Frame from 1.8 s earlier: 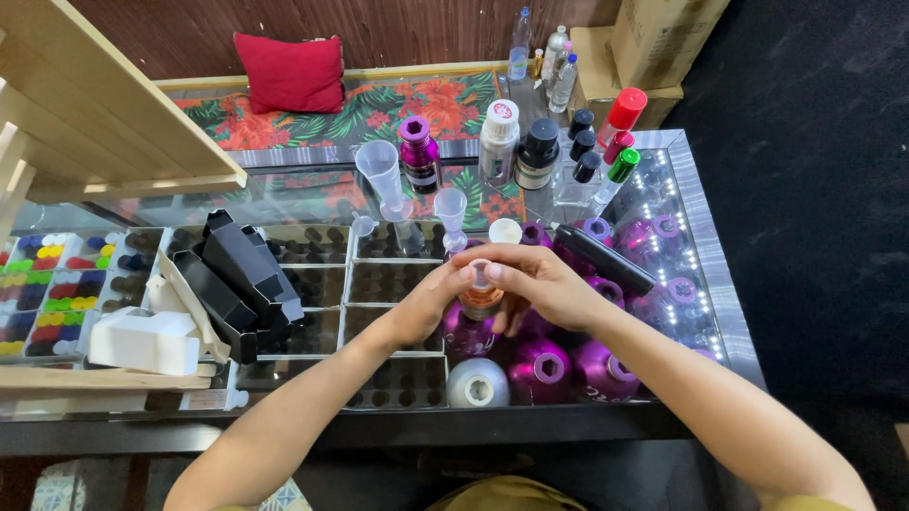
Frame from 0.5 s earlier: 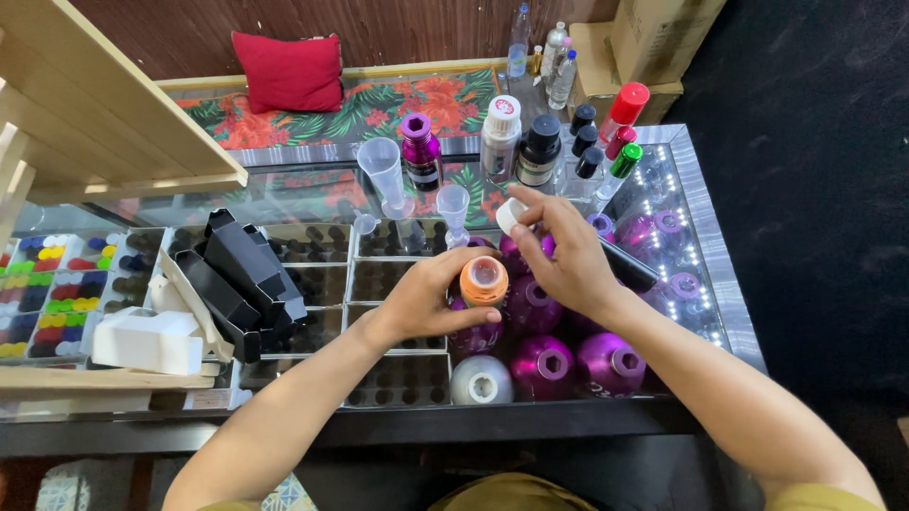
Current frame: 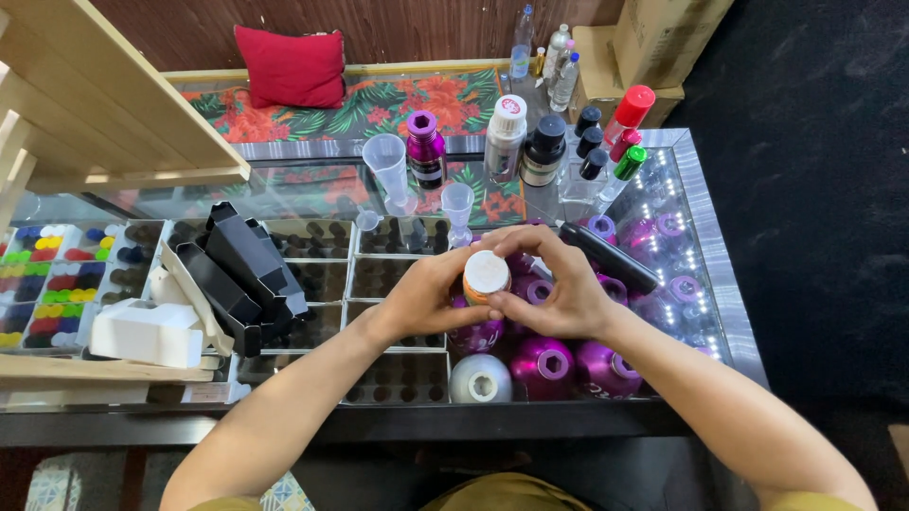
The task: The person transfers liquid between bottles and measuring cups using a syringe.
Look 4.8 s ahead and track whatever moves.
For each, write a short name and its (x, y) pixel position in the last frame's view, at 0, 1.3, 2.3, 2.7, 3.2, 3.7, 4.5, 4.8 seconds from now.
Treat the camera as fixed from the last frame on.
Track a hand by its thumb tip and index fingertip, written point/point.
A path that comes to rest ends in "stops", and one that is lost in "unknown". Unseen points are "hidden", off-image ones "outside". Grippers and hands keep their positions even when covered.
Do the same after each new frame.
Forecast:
orange-labelled metal bottle: (483, 291) (483, 293) (481, 294) (484, 292) (496, 264) (486, 228) (460, 152) (460, 153)
white screw cap: (486, 271) (486, 273) (485, 274) (489, 275) (503, 239) (489, 205) (463, 121) (462, 121)
small clear measuring cup: (457, 210) (457, 210) (457, 210) (457, 210) (457, 210) (437, 222) (436, 225) (443, 228)
left hand: (503, 315)/(499, 261) (498, 317)/(495, 261) (501, 317)/(494, 261) (497, 318)/(494, 260) (460, 239)/(430, 196) (455, 242)/(441, 232) (447, 252)/(442, 232) (451, 257)/(446, 244)
right hand: (487, 299)/(497, 250) (501, 291)/(490, 241) (487, 297)/(475, 254) (479, 297)/(486, 247) (496, 261)/(501, 201) (480, 275)/(479, 257) (472, 208)/(462, 172) (444, 263)/(438, 210)

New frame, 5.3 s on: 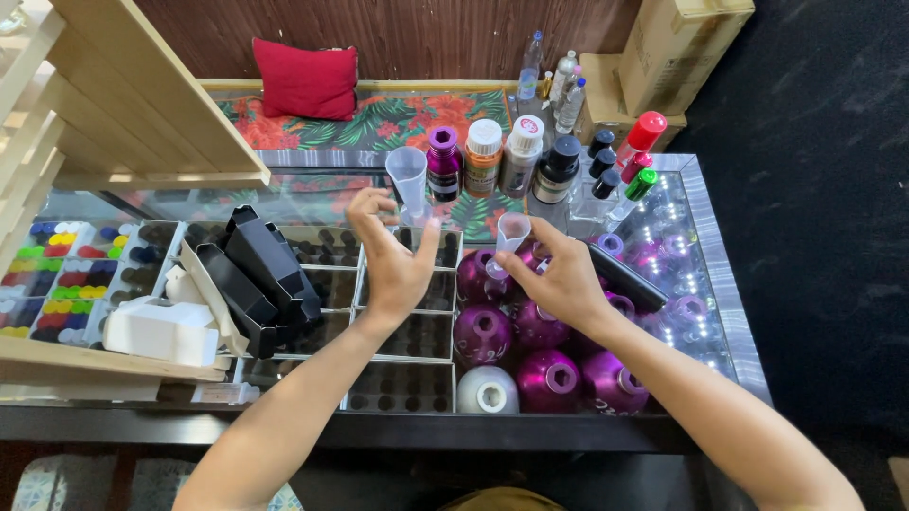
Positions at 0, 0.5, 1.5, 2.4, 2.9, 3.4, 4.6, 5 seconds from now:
small clear measuring cup: (508, 240) (525, 233) (543, 219) stops
large clear measuring cup: (409, 182) (428, 200) (476, 256) (482, 260) stops
left hand: (434, 220)/(393, 205) (442, 220)/(399, 184) (489, 269)/(486, 228) (493, 275)/(492, 234) stops
right hand: (495, 257)/(504, 229) (516, 249)/(529, 212) (548, 229)/(548, 202) (552, 230)/(543, 206) stops

